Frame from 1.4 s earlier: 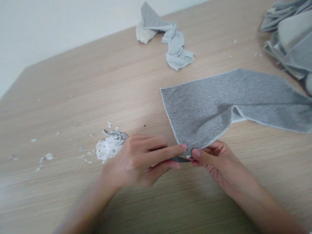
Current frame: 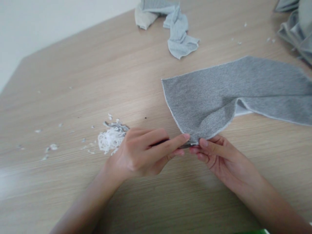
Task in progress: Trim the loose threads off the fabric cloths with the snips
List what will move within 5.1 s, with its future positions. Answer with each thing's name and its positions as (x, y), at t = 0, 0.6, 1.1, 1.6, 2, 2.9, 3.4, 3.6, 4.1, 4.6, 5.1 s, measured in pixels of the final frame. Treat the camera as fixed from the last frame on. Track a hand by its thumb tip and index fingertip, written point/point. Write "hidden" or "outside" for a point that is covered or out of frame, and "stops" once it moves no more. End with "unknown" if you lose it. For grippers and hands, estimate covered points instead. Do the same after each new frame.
grey cloth with white stitched edge: (237, 92) (236, 94) (239, 92) (243, 97) (241, 95) (244, 100) (245, 102) (246, 101) (236, 103) (237, 102) (239, 104)
purple thread snips: (173, 146) (176, 145) (164, 139) (173, 140) (179, 140) (194, 137) (179, 124) (104, 123) (99, 137) (85, 136) (97, 139)
left hand: (180, 150)/(185, 138) (181, 149)/(188, 138) (174, 142)/(180, 131) (186, 155)/(191, 131) (189, 149)/(196, 132) (207, 145)/(198, 151) (200, 130)/(196, 134) (131, 127)/(130, 127) (106, 136)/(104, 141) (96, 135)/(102, 131) (105, 137)/(114, 125)
right hand: (199, 142)/(197, 142) (199, 141)/(199, 140) (190, 142)/(190, 139) (185, 148)/(183, 145) (185, 147)/(181, 143) (188, 152)/(187, 156) (186, 147)/(184, 150) (187, 148)/(186, 147) (188, 148)/(188, 147) (188, 148)/(188, 147) (186, 151)/(187, 148)

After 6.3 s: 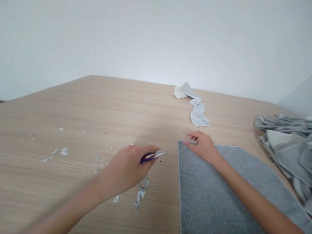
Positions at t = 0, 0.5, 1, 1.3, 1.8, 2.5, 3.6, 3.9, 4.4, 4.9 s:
grey cloth with white stitched edge: (233, 194) (220, 174) (219, 171) (215, 169) (215, 172) (216, 174) (218, 177) (218, 178) (221, 181) (222, 184)
purple thread snips: (152, 157) (163, 149) (176, 147) (178, 147) (181, 147) stops
left hand: (155, 158)/(162, 154) (170, 147)/(173, 147) (177, 149)/(178, 143) (178, 151)/(179, 141) (180, 151)/(182, 142) (180, 150)/(182, 141) (181, 150)/(183, 142) stops
right hand: (185, 144)/(185, 138) (179, 143)/(178, 144) (181, 146)/(180, 146) (183, 146)/(180, 147) (183, 146)/(181, 148) stops

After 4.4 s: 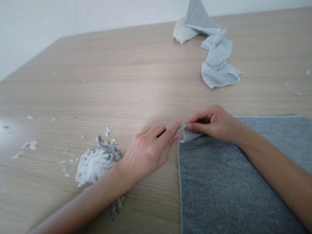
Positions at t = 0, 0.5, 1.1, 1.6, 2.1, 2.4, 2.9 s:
grey cloth with white stitched edge: (256, 192) (257, 194) (254, 191) (272, 190) stops
purple thread snips: (178, 131) (178, 130) (166, 134) (151, 125) (129, 144) (100, 168) (67, 176)
left hand: (176, 138)/(180, 122) (176, 136)/(181, 124) (176, 133)/(184, 124) (161, 126)/(166, 115) (136, 145)/(150, 128) (104, 173)/(122, 148) (68, 182)/(91, 155)
right hand: (184, 130)/(182, 132) (184, 129)/(182, 131) (184, 130)/(182, 132) (206, 89)/(189, 99) (207, 124)/(204, 119) (206, 139)/(206, 135) (211, 130)/(209, 131)

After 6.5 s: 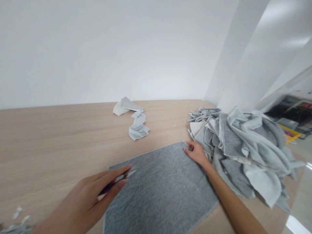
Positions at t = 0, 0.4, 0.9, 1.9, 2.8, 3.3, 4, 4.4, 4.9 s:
grey cloth with white stitched edge: (161, 187) (161, 183) (162, 179) (168, 176) (167, 177) (167, 179) (165, 181) stops
purple thread snips: (117, 180) (164, 148) (175, 138) (177, 143) (177, 144) (176, 144) (172, 142) (169, 138) (169, 138)
left hand: (122, 184)/(129, 171) (168, 149)/(170, 147) (179, 139)/(178, 137) (180, 145)/(181, 138) (180, 144)/(182, 138) (180, 144)/(182, 139) (176, 141)/(178, 139) (174, 138)/(173, 136) (174, 138)/(173, 135)
right hand: (185, 147)/(187, 144) (183, 143)/(183, 140) (180, 141)/(180, 139) (183, 140)/(182, 141) (182, 142)/(180, 144) (182, 142)/(181, 144) (181, 143)/(180, 146) (198, 132)/(194, 129) (198, 138)/(199, 135)

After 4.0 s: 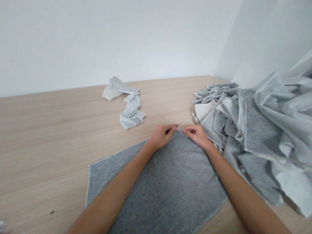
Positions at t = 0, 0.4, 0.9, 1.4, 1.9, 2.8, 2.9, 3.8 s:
purple thread snips: (171, 130) (167, 125) (167, 125) (167, 125) (166, 123) hidden hidden outside
left hand: (176, 129)/(178, 126) (173, 125)/(172, 122) stops
right hand: (181, 131)/(181, 134) (205, 117)/(199, 113) (205, 125)/(206, 120) (210, 124)/(208, 127) (196, 115)/(195, 116) outside outside outside

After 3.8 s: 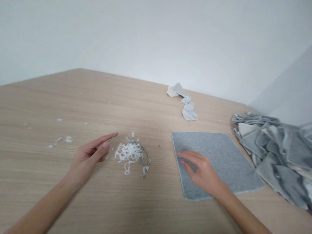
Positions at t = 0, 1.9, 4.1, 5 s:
grey cloth with white stitched edge: (211, 159) (213, 165) (213, 161) (220, 172)
purple thread snips: (106, 141) (185, 116) (203, 167) (224, 205)
left hand: (112, 146)/(115, 135) (191, 125)/(182, 125) (205, 172)/(210, 169) (223, 208)/(225, 204)
right hand: (186, 163)/(176, 157) (266, 192)/(251, 195) (239, 168)/(241, 161) (247, 175)/(242, 169)

